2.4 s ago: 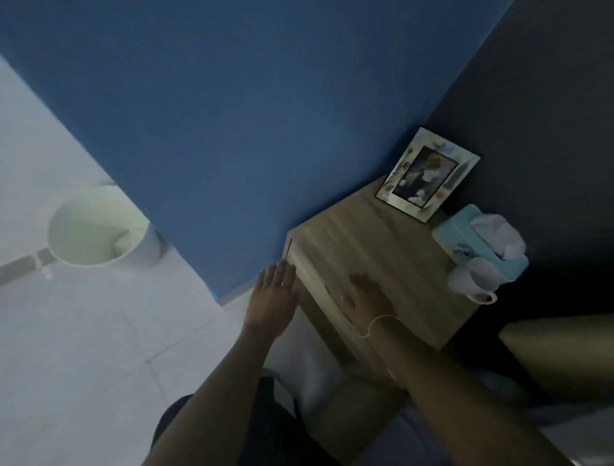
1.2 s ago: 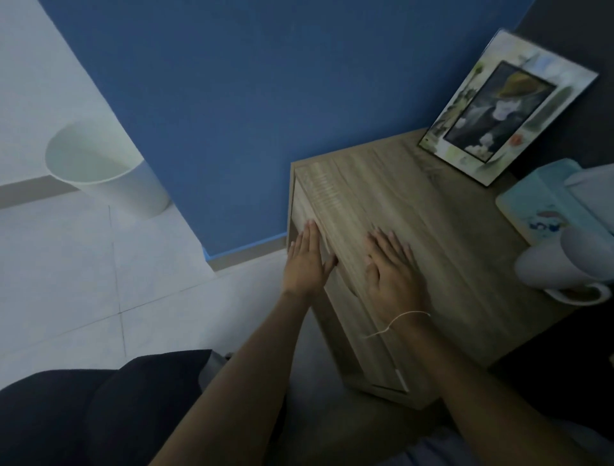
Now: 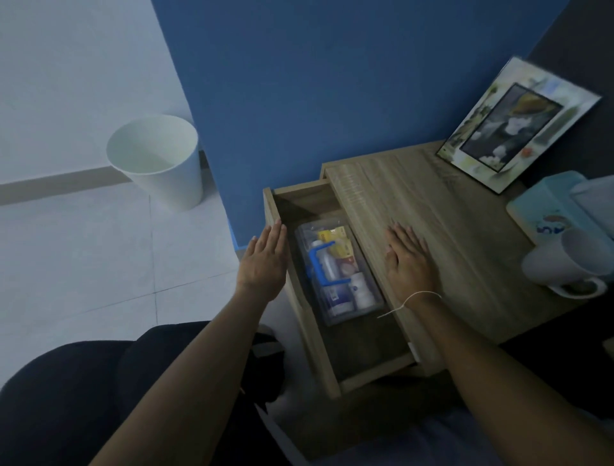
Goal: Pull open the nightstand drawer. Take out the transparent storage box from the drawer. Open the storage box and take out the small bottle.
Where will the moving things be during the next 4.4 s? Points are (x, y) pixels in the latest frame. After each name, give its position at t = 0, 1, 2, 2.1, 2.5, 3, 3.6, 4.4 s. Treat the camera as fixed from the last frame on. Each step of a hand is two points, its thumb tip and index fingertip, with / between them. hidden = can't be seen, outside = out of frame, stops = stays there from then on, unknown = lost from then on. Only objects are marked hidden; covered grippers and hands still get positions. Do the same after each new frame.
wooden nightstand drawer: (336, 288) (319, 299) stops
transparent storage box with blue handle: (338, 269) (338, 269) (309, 264) (309, 265) (307, 264) (369, 215) (439, 210) (423, 153)
left hand: (285, 252)/(282, 222) (281, 261)/(259, 228) (309, 239)/(299, 219) (312, 238)/(298, 222) (310, 234)/(292, 219) (328, 159)/(305, 139) (370, 189)/(351, 160) (383, 169)/(379, 144)
right hand: (392, 249)/(390, 228) (393, 247)/(397, 228) (297, 318)/(333, 269) (295, 326)/(331, 273) (296, 328)/(328, 269) (327, 279)/(372, 205) (391, 266)/(432, 204) (404, 189)/(424, 163)

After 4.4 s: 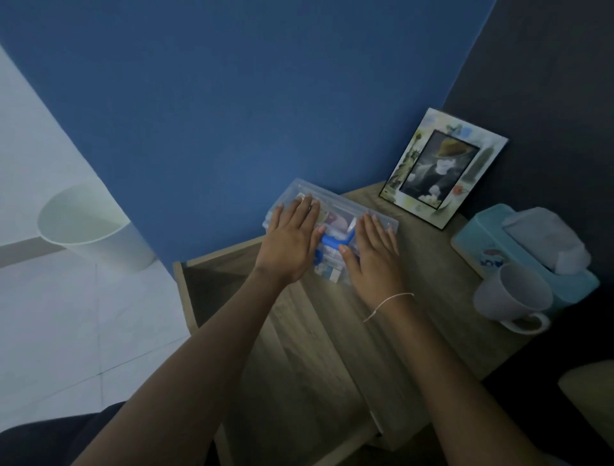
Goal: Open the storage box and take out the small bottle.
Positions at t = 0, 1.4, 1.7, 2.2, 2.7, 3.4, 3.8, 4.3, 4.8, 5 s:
transparent storage box with blue handle: (331, 233) (333, 234) (336, 233) (346, 231) (342, 227) (342, 230) (350, 233) (359, 229) stops
left hand: (319, 226)/(313, 200) (297, 218)/(286, 193) (294, 213)/(275, 200) (307, 218)/(301, 194) (305, 242)/(303, 243) (321, 260)/(323, 257) (300, 233)/(288, 202) (327, 187)/(322, 135) (318, 200)/(313, 165) (318, 208)/(309, 178)
right hand: (342, 244)/(360, 215) (341, 262)/(362, 216) (344, 264)/(369, 216) (352, 259)/(378, 213) (353, 257)/(377, 211) (355, 260)/(377, 213) (379, 254)/(417, 228) (408, 199)/(461, 168) (413, 192)/(454, 168) (418, 207)/(451, 185)

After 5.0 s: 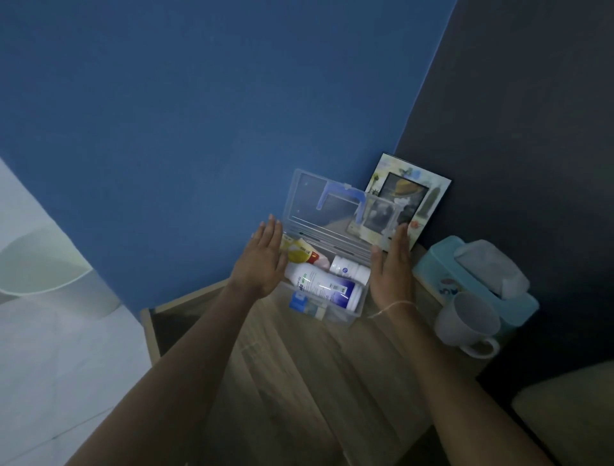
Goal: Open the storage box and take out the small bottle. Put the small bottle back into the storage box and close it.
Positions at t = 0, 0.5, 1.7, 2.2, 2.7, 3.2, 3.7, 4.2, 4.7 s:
small clear bottle: hidden hidden hidden (319, 267) (318, 388) (336, 423) (352, 415) (371, 412) (376, 404)
round pink bottle cap: (322, 262) (322, 262) hidden (321, 260) (317, 381) (338, 415) (353, 402) (366, 390) (340, 380)
left hand: (285, 249)/(275, 221) (295, 323)/(287, 291) (327, 265)/(322, 259) (324, 270)/(323, 252) (327, 397)/(325, 368) (346, 434)/(347, 412) (355, 418)/(372, 388) (377, 404)/(366, 385) (347, 394)/(347, 364)
right hand: (376, 245)/(402, 224) (354, 349)/(368, 324) (354, 346)/(365, 324) (357, 348)/(366, 326) (331, 353)/(315, 378) (337, 392)/(314, 391) (359, 390)/(330, 385) (375, 403)/(355, 398) (364, 407)/(377, 392)

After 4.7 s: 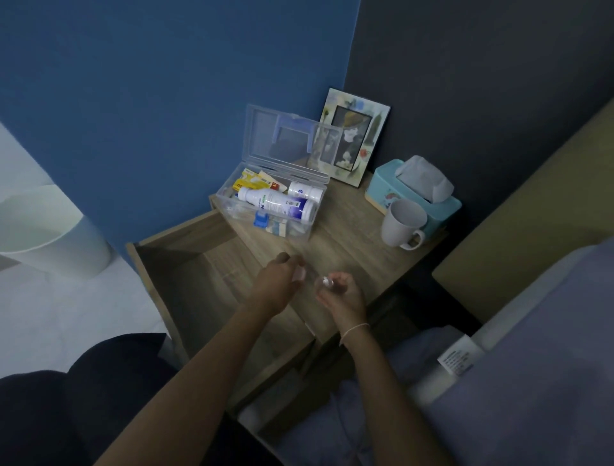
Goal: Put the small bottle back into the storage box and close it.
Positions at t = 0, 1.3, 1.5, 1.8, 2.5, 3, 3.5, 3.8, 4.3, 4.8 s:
round pink bottle cap: (299, 274) (314, 286) stops
white mug: (404, 223) (404, 223) (404, 223) (404, 223) (404, 221) (347, 231) (342, 247) (341, 248) (328, 240) (328, 240)
left hand: (303, 279)/(303, 260) (306, 300)/(312, 282) (296, 278)/(296, 252) (297, 263)/(293, 241) (291, 263)/(287, 241) (291, 263)/(288, 242) (291, 264)/(288, 243) (291, 264)/(287, 243) (271, 226)/(264, 200) (253, 216)/(242, 187)
right hand: (316, 287)/(327, 276) (319, 297)/(339, 277) (331, 271)/(356, 252) (370, 226)/(398, 210) (387, 230)/(412, 231) (335, 246)/(357, 235) (328, 264)/(354, 250) (328, 266)/(357, 250) (320, 178)/(358, 159) (321, 132)/(334, 116)

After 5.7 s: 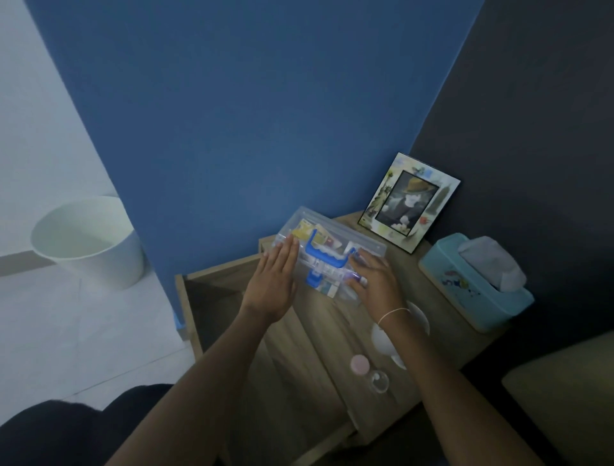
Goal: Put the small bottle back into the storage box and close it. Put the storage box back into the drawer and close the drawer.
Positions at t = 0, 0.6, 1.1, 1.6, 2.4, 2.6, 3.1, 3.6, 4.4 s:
transparent storage box with blue handle: (328, 255) (329, 256) (327, 253) (328, 253) (326, 253) (306, 258) (245, 308) (258, 335) (261, 342)
left hand: (295, 274)/(294, 238) (310, 278)/(307, 235) (313, 263)/(307, 235) (316, 277)/(303, 242) (302, 230)/(285, 221) (279, 234)/(264, 222) (211, 280)/(205, 262) (233, 305)/(233, 289) (243, 319)/(241, 288)
right hand: (347, 277)/(351, 254) (347, 280)/(351, 255) (345, 279)/(350, 255) (345, 277)/(351, 253) (353, 245)/(382, 239) (327, 254)/(365, 246) (240, 352)/(294, 302) (241, 387)/(293, 350) (246, 388)/(289, 354)

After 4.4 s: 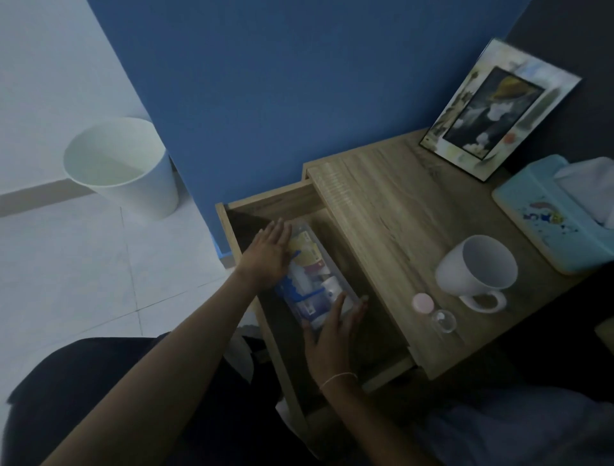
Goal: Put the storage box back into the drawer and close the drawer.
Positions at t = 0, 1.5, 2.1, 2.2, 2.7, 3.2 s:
wooden nightstand drawer: (312, 293) (319, 299) (334, 288) (337, 285) (350, 283) (354, 282)
transparent storage box with blue handle: (313, 276) (344, 266) (344, 266) (344, 266) hidden hidden
left hand: (293, 252)/(289, 219) (257, 233)/(224, 219) (292, 222)/(273, 204) (298, 225)/(290, 210) (314, 248)/(316, 215) (321, 247)/(325, 213)
right hand: (301, 319)/(344, 289) (350, 217)/(353, 196) stops

